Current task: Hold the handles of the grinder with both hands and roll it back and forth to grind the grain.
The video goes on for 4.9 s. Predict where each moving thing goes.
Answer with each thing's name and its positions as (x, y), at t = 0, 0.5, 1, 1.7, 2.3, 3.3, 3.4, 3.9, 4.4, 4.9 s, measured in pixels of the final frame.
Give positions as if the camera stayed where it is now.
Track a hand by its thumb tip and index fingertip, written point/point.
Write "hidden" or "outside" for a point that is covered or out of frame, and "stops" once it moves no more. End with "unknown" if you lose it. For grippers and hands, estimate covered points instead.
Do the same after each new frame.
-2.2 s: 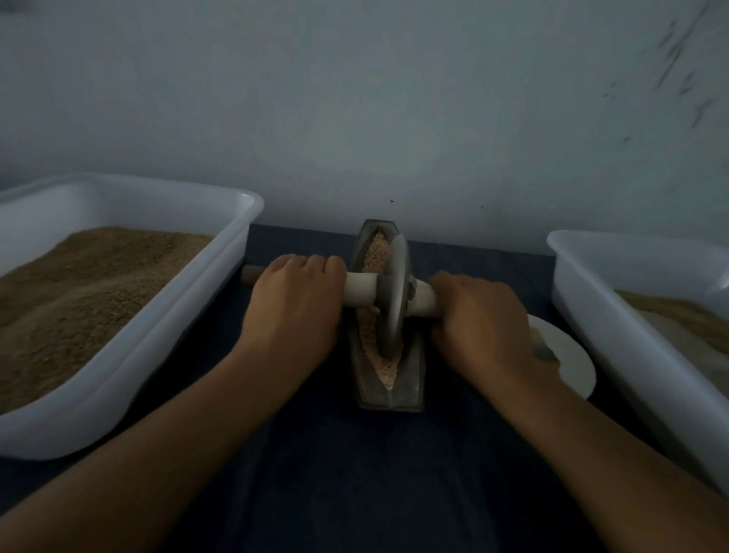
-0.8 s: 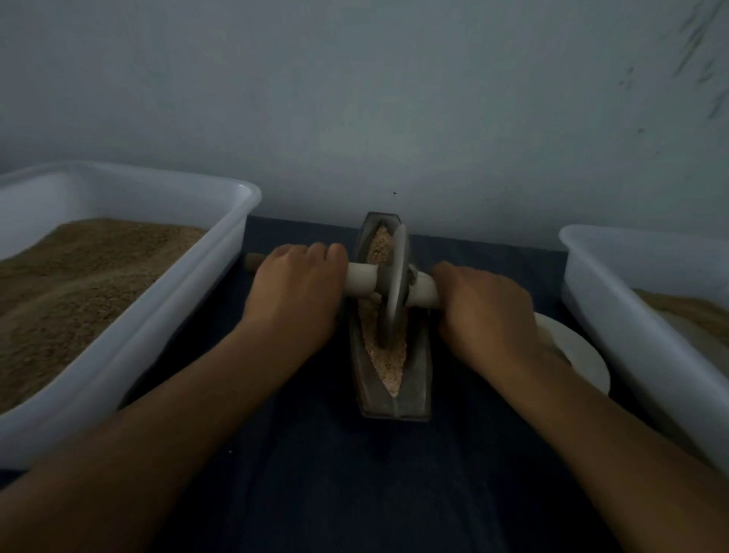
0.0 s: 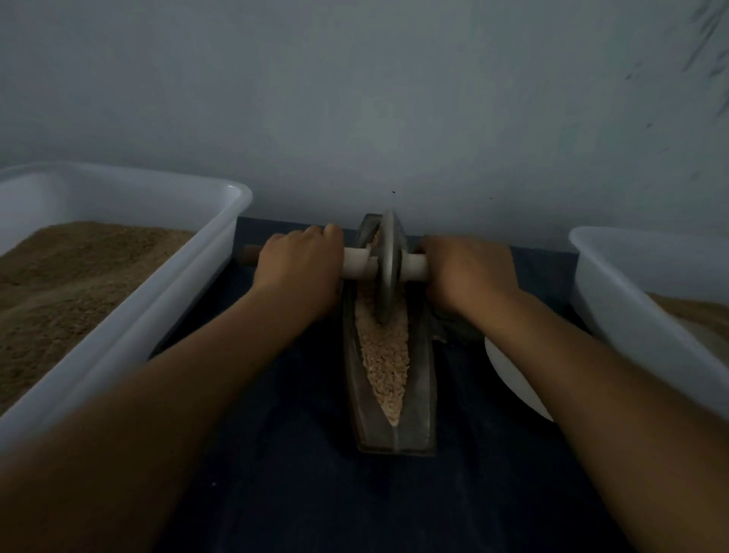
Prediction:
metal grinding wheel with wooden handles: (388, 266) (390, 286) (384, 308) (395, 257) (396, 314) (391, 266) (393, 276) (397, 315) (391, 262) (394, 278)
left hand: (332, 276)/(329, 247) (326, 303)/(324, 272) (318, 339)/(313, 309) (336, 264)/(336, 237) (326, 342)/(322, 307) (333, 278)/(329, 251) (332, 291)/(328, 265) (333, 334)/(328, 304) (334, 268)/(332, 244) (335, 289)/(327, 258)
right hand: (425, 272)/(424, 259) (444, 296)/(448, 291) (448, 314)/(443, 309) (427, 280)/(428, 262) (459, 335)/(458, 322) (428, 279)/(431, 263) (429, 290)/(435, 275) (459, 341)/(458, 325) (426, 278)/(429, 262) (430, 298)/(431, 280)

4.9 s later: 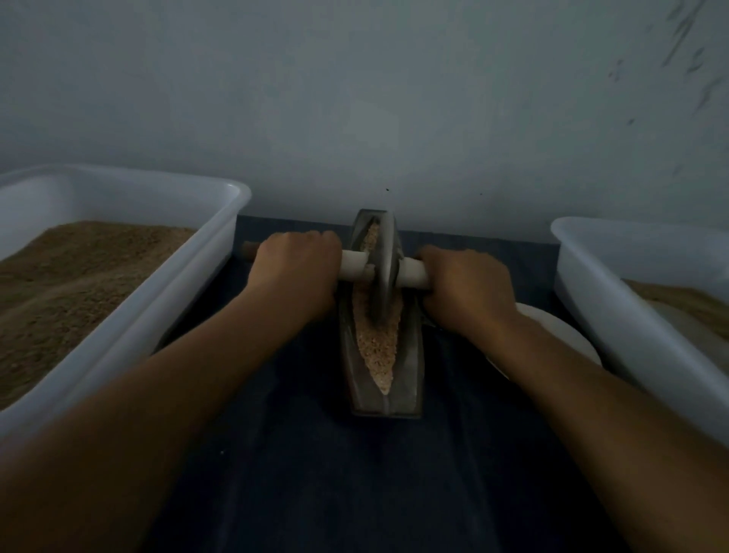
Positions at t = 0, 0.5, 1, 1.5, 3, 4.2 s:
metal grinding wheel with wooden handles: (386, 268) (395, 297) (385, 251) (386, 280) (392, 280) (384, 258)
left hand: (330, 279)/(323, 250) (325, 321)/(323, 284) (330, 259)/(326, 238) (323, 293)/(321, 270) (331, 294)/(331, 265) (328, 271)/(325, 246)
right hand: (421, 286)/(421, 269) (438, 319)/(434, 299) (412, 265)/(413, 247) (430, 299)/(433, 285) (423, 302)/(428, 287) (418, 270)/(418, 257)

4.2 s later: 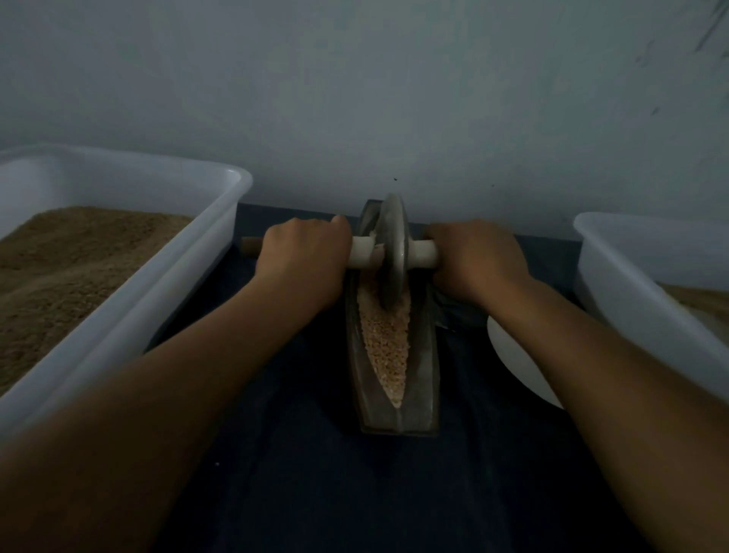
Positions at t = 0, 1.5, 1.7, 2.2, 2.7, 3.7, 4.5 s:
metal grinding wheel with wooden handles: (394, 252) (390, 254) (398, 280) (392, 285) (396, 242) (405, 284) (399, 265)
left hand: (334, 265)/(331, 238) (327, 256)/(330, 242) (334, 281)/(338, 261) (327, 303)/(334, 278) (338, 238)/(340, 225) (342, 294)/(346, 270) (339, 267)/(340, 248)
right hand: (430, 265)/(430, 252) (433, 271)/(436, 258) (447, 300)/(451, 292) (447, 299)/(449, 288) (420, 254)/(425, 237) (444, 308)/(452, 295) (433, 286)/(439, 268)

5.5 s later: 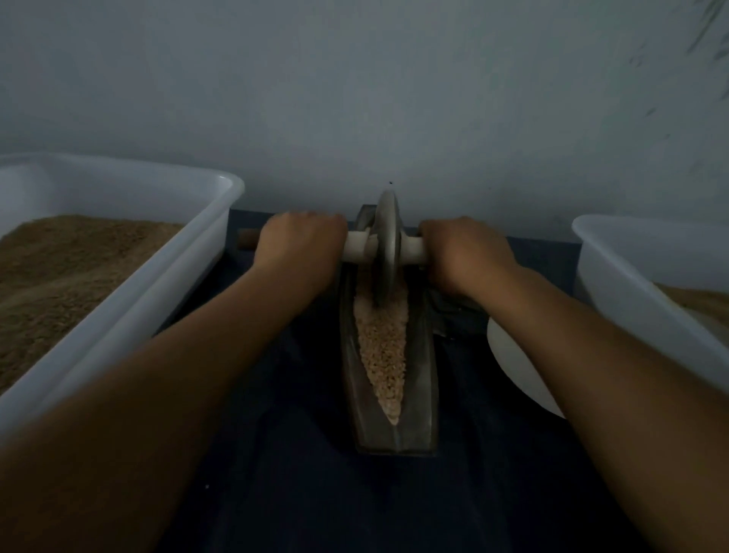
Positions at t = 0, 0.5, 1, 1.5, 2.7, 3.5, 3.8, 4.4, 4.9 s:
metal grinding wheel with wooden handles: (387, 247) (391, 287) (399, 301) (383, 243) (387, 265) (393, 295) (390, 304) (394, 246) (396, 289)
left hand: (329, 247)/(329, 233) (327, 297)/(325, 276) (327, 316)/(331, 287) (325, 248)/(324, 228) (333, 285)/(330, 246) (323, 303)/(318, 277) (315, 319)/(309, 298) (326, 243)/(326, 222) (323, 298)/(324, 270)
right hand: (422, 262)/(425, 242) (437, 297)/(445, 289) (453, 320)/(457, 314) (423, 259)/(426, 242) (426, 281)/(432, 263) (442, 313)/(443, 302) (446, 312)/(443, 307) (419, 267)/(421, 251) (435, 298)/(440, 295)

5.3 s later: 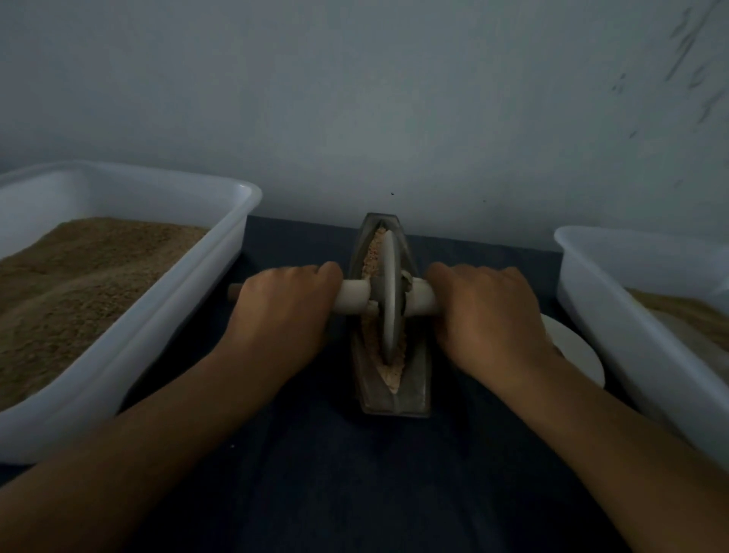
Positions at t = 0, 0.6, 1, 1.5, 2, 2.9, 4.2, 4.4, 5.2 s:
metal grinding wheel with wooden handles: (391, 296) (388, 252) (392, 286) (394, 288) (393, 252) (397, 289) (387, 293) (390, 278) (394, 287)
left hand: (327, 311)/(325, 290) (330, 253)/(331, 238) (333, 294)/(331, 273) (332, 295)/(329, 276) (339, 258)/(334, 237) (331, 295)/(332, 263) (329, 312)/(320, 289) (332, 289)/(328, 263) (335, 298)/(332, 272)
right hand: (441, 306)/(442, 301) (421, 263)/(416, 250) (442, 297)/(444, 292) (443, 303)/(449, 296) (420, 271)/(420, 253) (436, 310)/(442, 296) (432, 306)/(431, 287) (427, 300)/(423, 266) (433, 306)/(440, 291)

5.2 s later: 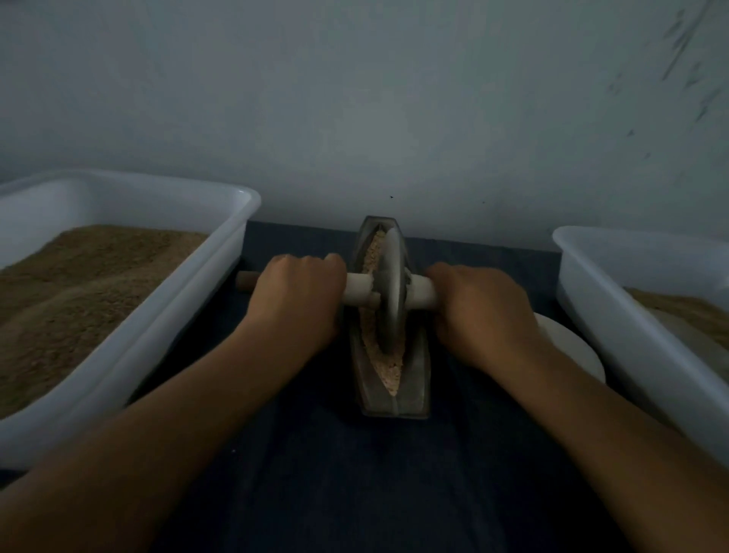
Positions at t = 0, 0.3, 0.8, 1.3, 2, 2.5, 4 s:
metal grinding wheel with wooden handles: (393, 290) (394, 301) (389, 259) (392, 282) (393, 275) (389, 258) (388, 249)
left hand: (334, 301)/(330, 275) (333, 321)/(331, 296) (337, 262)/(337, 239) (338, 288)/(338, 267) (339, 285)/(338, 261) (334, 258)/(333, 240) (337, 247)/(339, 233)
right hand: (432, 308)/(438, 293) (448, 322)/(451, 310) (424, 276)/(424, 263) (429, 305)/(431, 282) (427, 293)/(436, 276) (420, 273)/(420, 259) (419, 266)/(422, 249)

